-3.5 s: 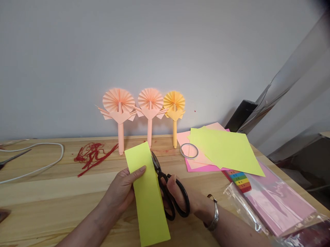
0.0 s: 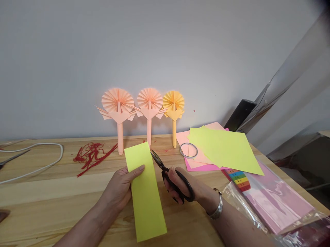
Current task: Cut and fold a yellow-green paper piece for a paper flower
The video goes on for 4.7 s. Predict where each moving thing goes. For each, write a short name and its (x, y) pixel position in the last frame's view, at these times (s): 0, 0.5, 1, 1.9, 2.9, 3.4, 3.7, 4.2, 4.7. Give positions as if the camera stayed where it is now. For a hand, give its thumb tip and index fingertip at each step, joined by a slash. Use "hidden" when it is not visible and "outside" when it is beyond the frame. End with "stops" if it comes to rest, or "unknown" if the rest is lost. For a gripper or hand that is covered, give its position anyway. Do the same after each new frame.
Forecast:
black scissors: (169, 176) (170, 177) (170, 178) (169, 179) (169, 183) (169, 183) (169, 183) (169, 182) (169, 178)
yellow-green paper piece: (146, 191) (145, 188) (144, 188) (143, 185) (137, 177) (137, 178) (138, 178) (145, 188) (151, 195)
left hand: (146, 167)/(148, 167) (145, 166)/(147, 165) (144, 165)/(146, 166) (144, 164)/(146, 164) (137, 160)/(138, 159) (138, 159)/(139, 160) (138, 160)/(139, 160) (145, 165)/(147, 165) (151, 169)/(155, 171)
right hand: (168, 168)/(168, 190) (170, 168)/(169, 191) (169, 171)/(170, 192) (164, 173)/(172, 194) (164, 178)/(172, 197) (164, 178)/(172, 197) (164, 177)/(174, 199) (165, 174)/(170, 198) (168, 169)/(167, 191)

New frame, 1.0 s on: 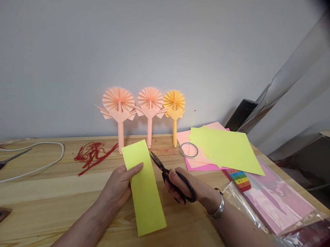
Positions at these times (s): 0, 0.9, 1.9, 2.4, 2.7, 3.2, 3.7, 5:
yellow-green paper piece: (145, 187) (143, 184) (137, 176) (138, 177) (138, 177) (146, 187) (151, 194) (152, 194)
left hand: (145, 165)/(147, 165) (145, 163)/(146, 163) (137, 159)/(139, 159) (138, 159)/(140, 159) (138, 159)/(140, 160) (145, 165)/(148, 165) (151, 169)/(155, 171) (152, 171)/(156, 173)
right hand: (169, 170)/(171, 192) (165, 173)/(172, 193) (165, 177)/(172, 196) (165, 177)/(173, 196) (164, 177)/(174, 198) (166, 174)/(171, 197) (169, 168)/(168, 190) (167, 170)/(170, 201)

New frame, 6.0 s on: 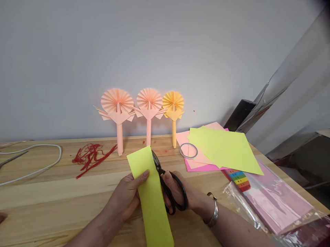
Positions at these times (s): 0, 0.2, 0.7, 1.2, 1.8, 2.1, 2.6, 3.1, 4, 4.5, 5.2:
right hand: (165, 172)/(168, 205) (164, 173)/(168, 205) (164, 172)/(168, 205) (164, 172)/(167, 203) (165, 174)/(167, 201) (165, 174)/(169, 203) (160, 175)/(166, 195) (164, 174)/(170, 203) (165, 174)/(173, 202) (166, 172)/(168, 195) (163, 175)/(167, 197)

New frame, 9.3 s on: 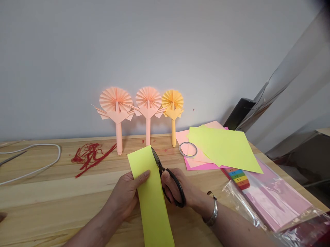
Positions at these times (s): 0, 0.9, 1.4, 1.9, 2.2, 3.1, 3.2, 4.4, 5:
black scissors: (167, 177) (168, 177) (168, 176) (168, 177) (169, 173) (172, 167) (172, 166) hidden (167, 173)
yellow-green paper piece: (152, 197) (152, 197) (152, 198) (152, 198) (151, 198) (151, 193) (151, 192) (151, 182) (146, 178)
yellow-green paper piece: hidden hidden hidden hidden hidden hidden hidden (165, 171) (198, 153)
left hand: (152, 171)/(155, 171) (152, 172)/(156, 172) (153, 173)/(157, 171) (152, 172)/(157, 172) (152, 172)/(155, 172) (148, 170)/(150, 168) (148, 170)/(150, 168) (144, 165)/(151, 165) (142, 166)/(143, 164)
right hand: (162, 174)/(168, 193) (166, 169)/(170, 193) (166, 169)/(169, 194) (165, 169)/(169, 195) (167, 164)/(170, 184) (176, 169)/(178, 174) (175, 168)/(178, 172) (167, 163)/(174, 173) (201, 147)/(203, 144)

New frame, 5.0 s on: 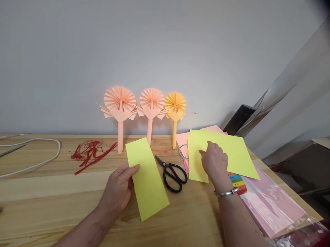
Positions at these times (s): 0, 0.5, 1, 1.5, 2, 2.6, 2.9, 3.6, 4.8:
yellow-green paper piece: (146, 178) (151, 187) (153, 160) (150, 167) (156, 175) (156, 176) (157, 179) (158, 181) (152, 172)
left hand: (144, 166)/(144, 164) (147, 169)/(150, 164) (148, 168)/(154, 163) (153, 172)/(159, 173) (155, 175)/(162, 175) (152, 172)/(158, 170) (152, 174)/(160, 174) (155, 177)/(161, 178) (150, 169)/(153, 179)
right hand: (201, 150)/(204, 147) (165, 177)/(152, 168) (163, 167)/(162, 174) (158, 176)/(165, 176) (162, 167)/(165, 174) (161, 167)/(169, 176) (161, 168)/(162, 173) (162, 167)/(164, 176) (168, 167)/(165, 156)

